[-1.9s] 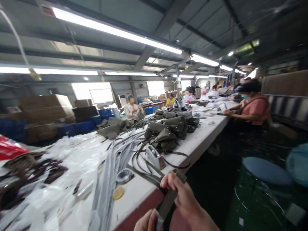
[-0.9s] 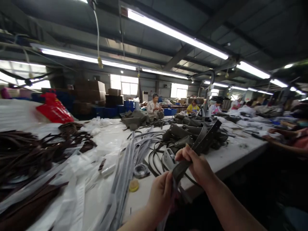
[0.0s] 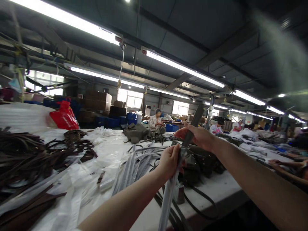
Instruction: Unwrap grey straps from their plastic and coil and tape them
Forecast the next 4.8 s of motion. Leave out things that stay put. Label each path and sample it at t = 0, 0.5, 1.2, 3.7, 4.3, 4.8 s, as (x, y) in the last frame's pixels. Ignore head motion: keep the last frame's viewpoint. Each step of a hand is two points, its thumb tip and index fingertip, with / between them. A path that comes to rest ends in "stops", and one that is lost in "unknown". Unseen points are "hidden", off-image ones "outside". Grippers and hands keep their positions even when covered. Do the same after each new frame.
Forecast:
grey strap: (187, 141) (189, 136) (176, 168) (132, 193) stops
clear plastic sleeve: (168, 196) (170, 190) (166, 195) (132, 197) stops
left hand: (181, 142)/(183, 154) (186, 133)/(188, 145) (181, 123)/(185, 134) outside outside unknown
right hand: (182, 121)/(178, 133) (194, 107)/(195, 103) (178, 116)/(174, 122) unknown

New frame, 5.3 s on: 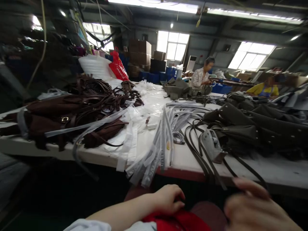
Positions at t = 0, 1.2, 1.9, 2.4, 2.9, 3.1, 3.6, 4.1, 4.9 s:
grey strap: (170, 137) (170, 137) (170, 137) (170, 137) (170, 137) (170, 137) (164, 137) (160, 138) hidden
clear plastic sleeve: (170, 140) (170, 140) (170, 140) (170, 140) (170, 140) (170, 140) (164, 139) (160, 142) hidden
clear plastic sleeve: hidden (147, 165) (139, 171) (170, 170) (168, 181) (163, 178) (159, 177) (157, 174) (146, 178)
left hand: (183, 210)/(184, 203) (152, 162)/(151, 164) (132, 140)/(140, 146) (164, 159)/(174, 175) (173, 183)/(168, 183) (169, 182)/(164, 185) (166, 179)/(160, 182) (163, 174)/(159, 177) (151, 182)/(152, 184)
right hand: (210, 192)/(211, 198) (175, 160)/(180, 149) unknown

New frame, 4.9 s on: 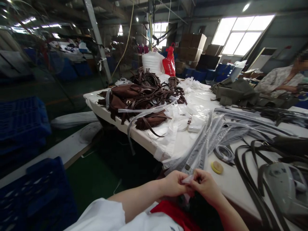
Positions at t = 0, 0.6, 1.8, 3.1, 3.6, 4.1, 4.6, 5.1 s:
clear plastic sleeve: (188, 182) (171, 189) (218, 208) (187, 203) (186, 192) (184, 182) (197, 191) (221, 203)
white translucent plastic strip: (164, 146) (161, 152) hidden hidden hidden (178, 124) hidden hidden
left hand: (197, 191)/(192, 192) (178, 191)/(171, 195) outside (187, 217)/(186, 212) unknown
right hand: (187, 179)/(195, 184) (165, 154)/(163, 153) (200, 193)/(197, 186) unknown

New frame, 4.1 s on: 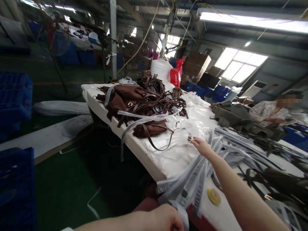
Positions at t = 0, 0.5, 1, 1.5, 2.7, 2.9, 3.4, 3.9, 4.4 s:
clear plastic sleeve: (182, 215) outside outside outside outside outside outside outside outside
right hand: (193, 139)/(193, 143) (206, 213)/(200, 221) outside outside outside outside outside outside outside

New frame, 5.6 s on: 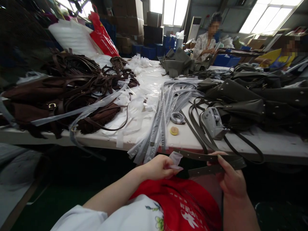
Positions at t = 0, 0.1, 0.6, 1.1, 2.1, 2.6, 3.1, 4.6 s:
clear plastic sleeve: (176, 160) (173, 159) (173, 163) (180, 177) (173, 168) (174, 170) hidden (165, 174)
grey strap: (212, 158) (214, 157) (210, 158) (209, 162) (207, 161) (207, 162) (201, 158) (187, 161)
left hand: (181, 173)/(175, 178) (179, 172)/(172, 177) (175, 178)/(172, 180) (177, 187)/(178, 189) (181, 173)/(177, 174) (181, 175)/(177, 176) unknown
right hand: (218, 156)/(213, 155) (226, 155)/(222, 154) (225, 154)/(221, 154) (217, 154)/(213, 155) (217, 156)/(205, 155) (205, 156)/(197, 158) (187, 155)/(182, 156) (194, 145)/(192, 158)

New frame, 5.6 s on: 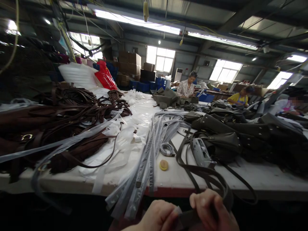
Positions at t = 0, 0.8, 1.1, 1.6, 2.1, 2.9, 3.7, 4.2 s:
clear plastic sleeve: (177, 213) (176, 228) (175, 227) (169, 225) (172, 213) (171, 220) (170, 214) (172, 216)
grey strap: (192, 217) outside (213, 200) (191, 207) (185, 209) (191, 192) (186, 202) (185, 209)
left hand: (178, 212)/(174, 224) (175, 230)/outside (170, 227)/outside (169, 209)/(170, 225) (172, 208)/(169, 223) (171, 206)/(172, 219) (170, 206)/(166, 222) (173, 210)/(170, 227)
right hand: (219, 201)/(205, 214) (198, 176)/(197, 182) unknown

